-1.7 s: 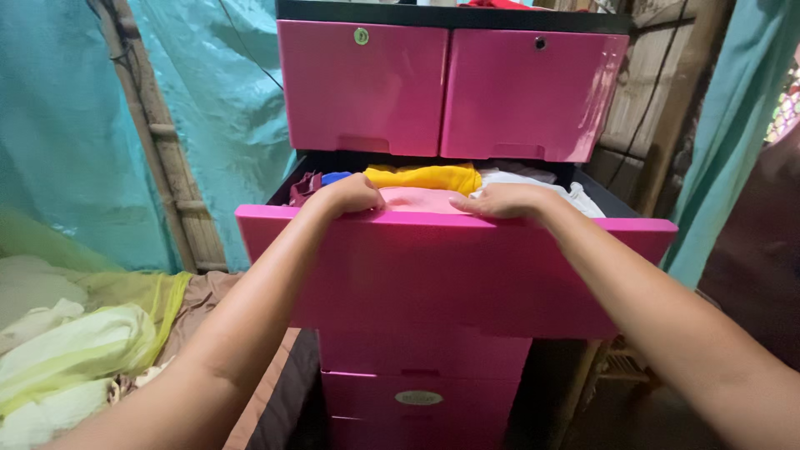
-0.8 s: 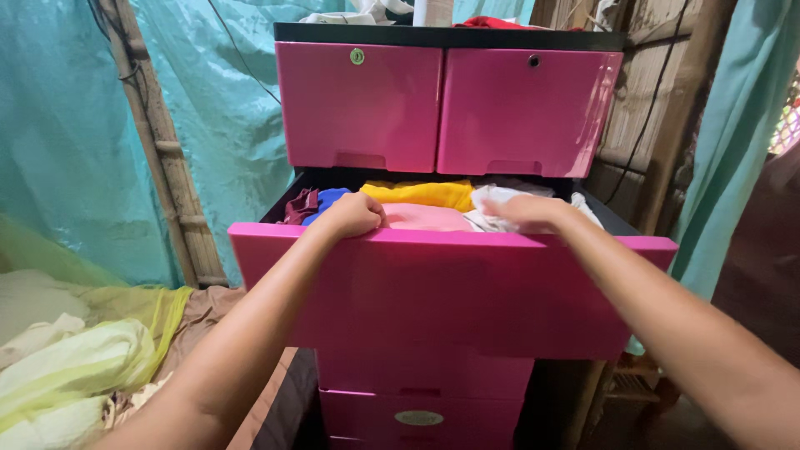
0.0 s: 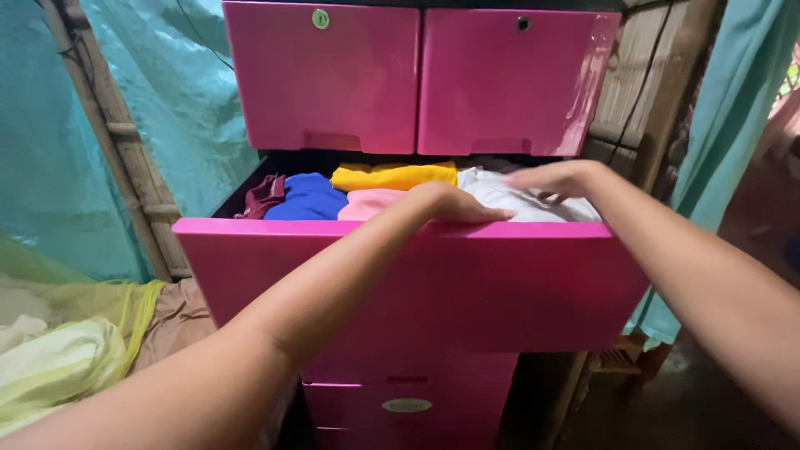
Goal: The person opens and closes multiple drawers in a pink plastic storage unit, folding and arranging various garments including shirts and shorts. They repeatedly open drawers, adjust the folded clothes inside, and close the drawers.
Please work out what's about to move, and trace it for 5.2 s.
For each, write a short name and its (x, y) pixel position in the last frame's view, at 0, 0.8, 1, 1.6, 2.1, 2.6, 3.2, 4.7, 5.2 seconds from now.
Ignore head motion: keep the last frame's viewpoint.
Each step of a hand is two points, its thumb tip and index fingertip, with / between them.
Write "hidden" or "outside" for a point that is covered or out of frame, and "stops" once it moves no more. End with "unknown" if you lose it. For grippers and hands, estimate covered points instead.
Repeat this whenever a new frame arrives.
pink plastic drawer: (419, 288) (419, 288) (419, 288) (419, 288) (419, 288) (430, 298) (426, 248) (427, 187) (419, 200)
pink plastic drawer: (408, 368) (408, 368) (408, 368) (408, 368) (408, 368) (408, 368) (408, 368) (408, 368) (424, 286)
folded white garment: (525, 202) (503, 205) (504, 205) (495, 219) (495, 219) (495, 219) (495, 219) hidden hidden
folded light pink garment: (375, 204) (375, 204) (375, 204) (419, 213) (412, 215) (412, 215) (412, 215) hidden hidden
left hand: (515, 219)/(487, 206) (516, 231)/(501, 220) (520, 230)/(502, 202) (402, 205)/(381, 197) (413, 191)/(405, 191) (322, 200)/(262, 147) (350, 149)/(290, 101) (371, 143)/(320, 118) (368, 300)/(405, 323)
right hand: (505, 182)/(505, 176) (482, 184)/(504, 191) (471, 176)/(481, 168) (448, 201)/(455, 207) (482, 198)/(471, 181) (533, 215)/(547, 164) (502, 169)/(523, 121) (472, 138)/(506, 106) (470, 292)/(453, 318)

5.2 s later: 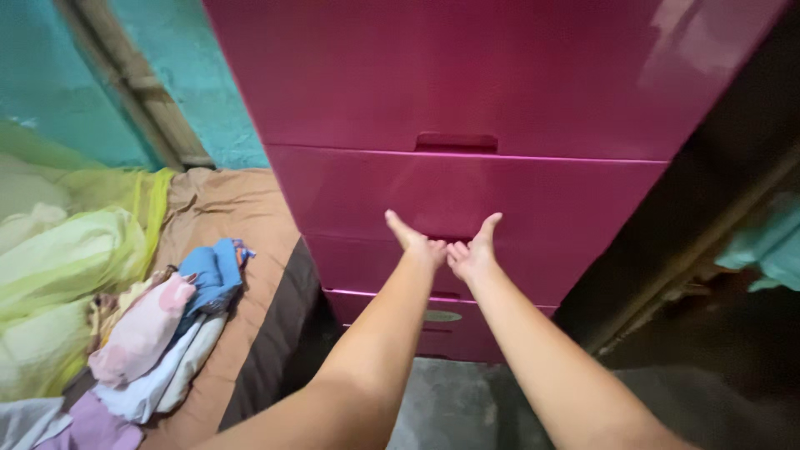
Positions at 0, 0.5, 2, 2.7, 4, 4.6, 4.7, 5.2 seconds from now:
pink plastic drawer: (450, 200) (457, 204) (428, 297) (424, 307) (420, 350) (435, 359) stops
small rolled white garment: hidden hidden (438, 202) (438, 202) (452, 189) (429, 206) (430, 207) (434, 230)
left hand: (383, 211)/(425, 232) (397, 202)/(427, 240) (365, 297)/(405, 316) (372, 303)/(410, 315) (414, 182)/(402, 181) (419, 206)/(404, 199) (424, 210)/(417, 201) (396, 235)/(401, 216)
right hand: (505, 205)/(480, 230) (511, 212)/(473, 247) (446, 300)/(469, 276) (427, 297)/(449, 260) (431, 327)/(459, 294) (459, 231)/(473, 188) (460, 234)/(468, 186) (491, 248)/(474, 211)

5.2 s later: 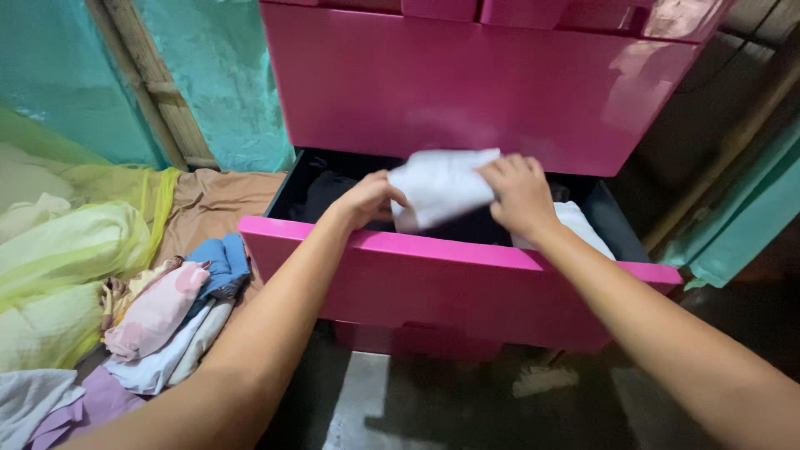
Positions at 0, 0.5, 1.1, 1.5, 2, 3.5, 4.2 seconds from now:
small rolled white garment: (444, 188) (457, 214) (439, 179) (448, 189) (450, 187) (399, 172) (399, 172)
blue and white patterned shorts: (536, 174) (536, 174) (536, 174) (536, 174) (536, 174) (464, 206) (467, 200)
left hand: (407, 198)/(410, 185) (438, 205)/(430, 215) (435, 212)/(439, 176) (415, 203)/(434, 176) (421, 201)/(422, 173) (419, 203)/(408, 176) (441, 148)/(444, 156)
right hand: (491, 208)/(476, 176) (484, 216)/(496, 216) (473, 206)/(471, 192) (466, 219)/(459, 189) (493, 198)/(504, 184) (494, 222)/(499, 224) (481, 148)/(481, 147)

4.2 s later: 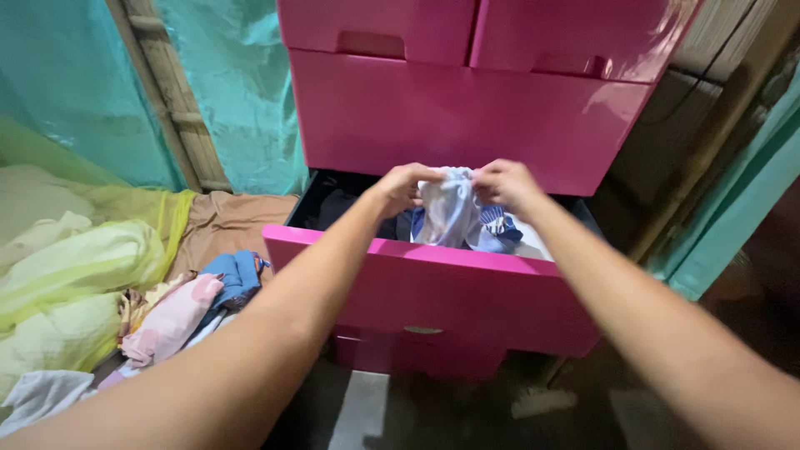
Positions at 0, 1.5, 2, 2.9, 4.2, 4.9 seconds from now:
blue and white patterned shorts: (460, 212) (462, 131) (475, 106) (468, 137) (468, 196) (510, 216)
left hand: (438, 173)/(441, 180) (449, 1)/(445, 6) outside (392, 89)/(386, 100) (406, 166)/(430, 184) (413, 227)/(398, 226)
right hand: (474, 173)/(474, 173) (521, 20)/(520, 27) outside (473, 18)/(487, 31) (498, 170)/(492, 164) (539, 204)/(530, 183)

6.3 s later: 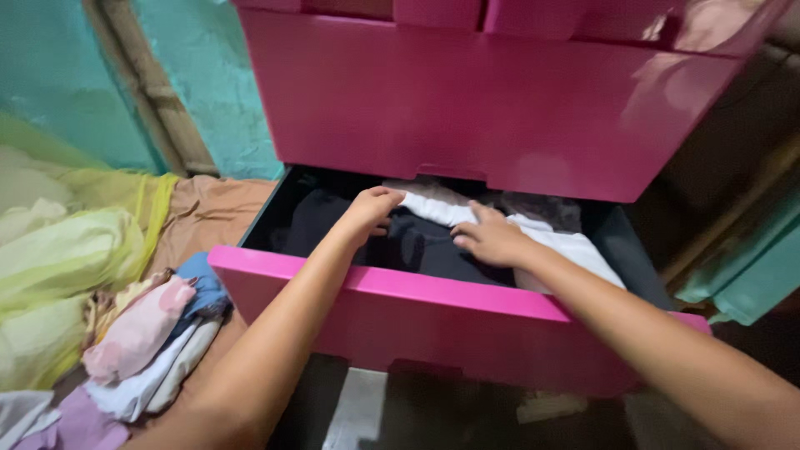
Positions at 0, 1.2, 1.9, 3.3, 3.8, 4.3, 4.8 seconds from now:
small rolled white garment: (434, 206) (454, 211) (456, 206) (443, 201) stops
folded white shirt: (572, 256) (572, 256) (572, 256) (544, 244) (543, 242) (554, 231) (577, 250)
folded dark grey shirt: (431, 250) (431, 250) (431, 250) (431, 250) (431, 250) (431, 250) (449, 243)
folded black garment: (319, 222) (319, 222) (319, 222) (347, 218) (329, 217) stops
left hand: (402, 194)/(401, 195) (381, 221)/(372, 192) (428, 203)/(411, 217) (360, 238)/(333, 210) (395, 240)/(367, 227) (402, 242)/(382, 238) (436, 255)/(418, 260)
right hand: (457, 240)/(452, 225) (455, 244)/(453, 236) (433, 237)/(442, 219) (520, 272)/(528, 259) (550, 266)/(573, 265) (562, 237)/(586, 240) (476, 231)/(496, 239)

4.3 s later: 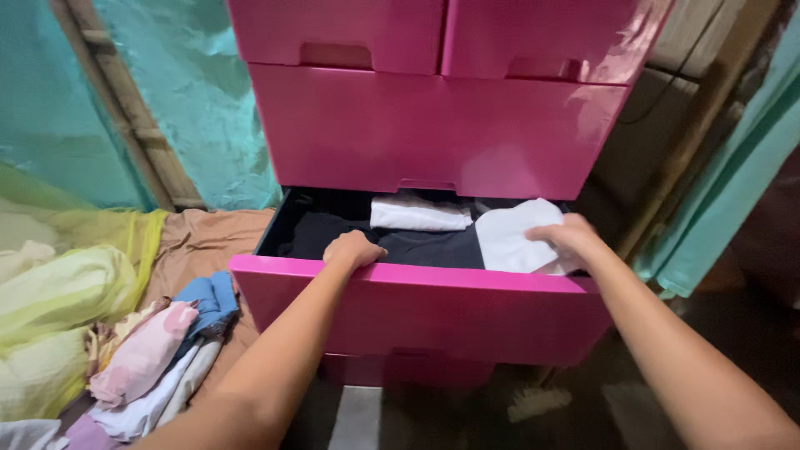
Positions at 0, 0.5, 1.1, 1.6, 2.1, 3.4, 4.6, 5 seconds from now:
folded white shirt: (519, 238) (538, 251) (538, 251) (538, 251) (538, 251) (524, 247) (514, 249) (520, 252)
folded dark grey shirt: (429, 249) (428, 250) (431, 245) (424, 249) (424, 249) (443, 251) (407, 251) (407, 251)
left hand: (386, 257)/(367, 256) (418, 270)/(402, 276) (408, 247)/(398, 255) (400, 247)/(361, 216) (339, 249)/(290, 232) (415, 271)/(399, 262) (495, 261)/(483, 269) (498, 270)/(479, 256)
right hand: (527, 243)/(548, 245) (451, 241)/(470, 249) (456, 237)/(466, 253) (458, 247)/(470, 249) (468, 250)/(479, 245) (498, 279)/(482, 250) (543, 256)/(555, 256) (557, 282)/(566, 270)

